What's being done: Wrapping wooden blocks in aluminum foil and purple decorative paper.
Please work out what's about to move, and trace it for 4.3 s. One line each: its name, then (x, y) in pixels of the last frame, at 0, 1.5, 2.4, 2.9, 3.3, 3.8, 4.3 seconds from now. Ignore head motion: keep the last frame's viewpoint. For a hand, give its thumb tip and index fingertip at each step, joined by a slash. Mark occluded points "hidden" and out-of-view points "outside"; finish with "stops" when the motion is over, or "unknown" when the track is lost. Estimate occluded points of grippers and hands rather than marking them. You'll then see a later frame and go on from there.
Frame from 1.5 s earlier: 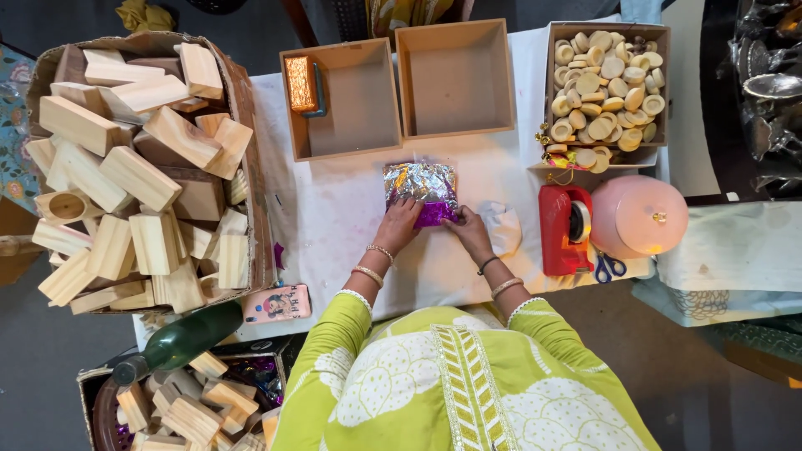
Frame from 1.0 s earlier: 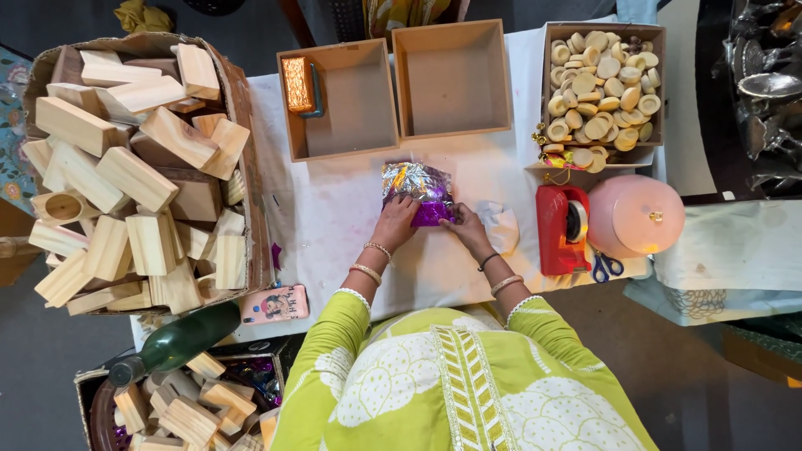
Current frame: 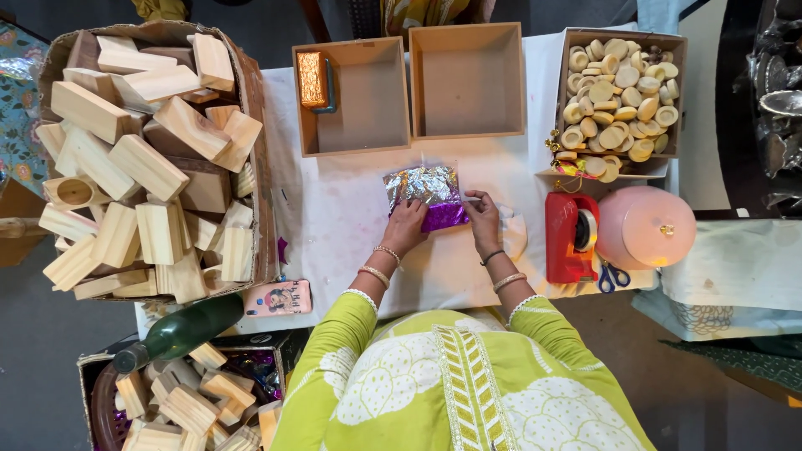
purple and silver foil wrapper around a block: (426, 198) (424, 215) stops
left hand: (425, 233)/(425, 211) (419, 203)/(417, 198) (427, 235)/(429, 228) stops
right hand: (464, 203)/(466, 194) (438, 233)/(429, 205) (441, 229)/(445, 207) (458, 219)/(455, 213) (460, 225)/(458, 220) (466, 233)/(466, 226) (443, 232)/(437, 217)

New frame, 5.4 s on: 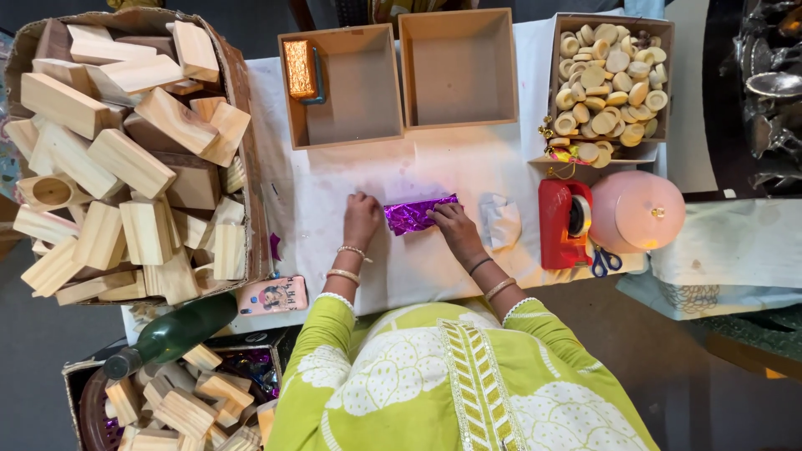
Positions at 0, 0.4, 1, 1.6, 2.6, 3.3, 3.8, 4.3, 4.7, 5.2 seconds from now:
left hand: (378, 209)/(381, 206) (428, 224)/(419, 194) (421, 227)/(418, 196) (422, 226)/(416, 196) (429, 226)/(428, 203) (422, 218)/(424, 205) (418, 220)/(426, 210) (419, 221)/(423, 217) (419, 222)/(422, 218) (404, 222)/(407, 207)
right hand: (439, 222)/(430, 211) (442, 221)/(432, 210) (450, 191)/(461, 185) (457, 209)/(464, 201) (458, 209)/(458, 199) (457, 211)/(454, 199) (464, 213)/(461, 209) (462, 217)/(458, 212) (450, 215)/(443, 206) (451, 223)/(437, 213)

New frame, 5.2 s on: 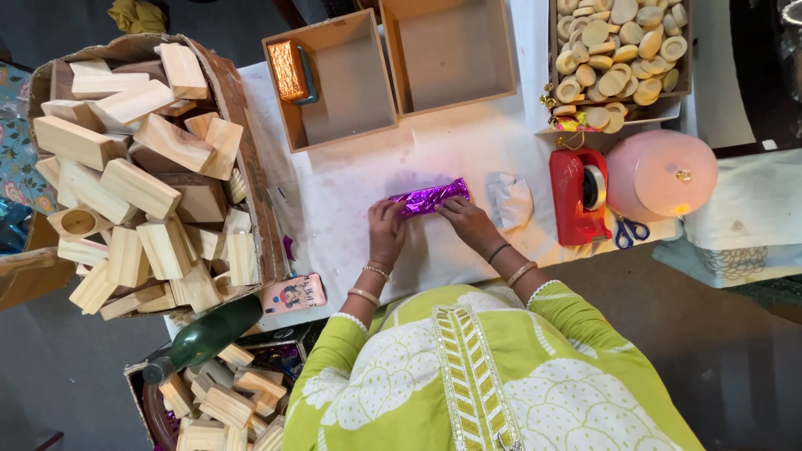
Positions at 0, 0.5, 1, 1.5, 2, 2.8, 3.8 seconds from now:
left hand: (403, 218)/(404, 204) (403, 215)/(400, 202) (407, 215)/(404, 205) (395, 223)/(398, 214) (398, 223)/(388, 214) (421, 223)/(429, 203) (421, 223)/(431, 205)

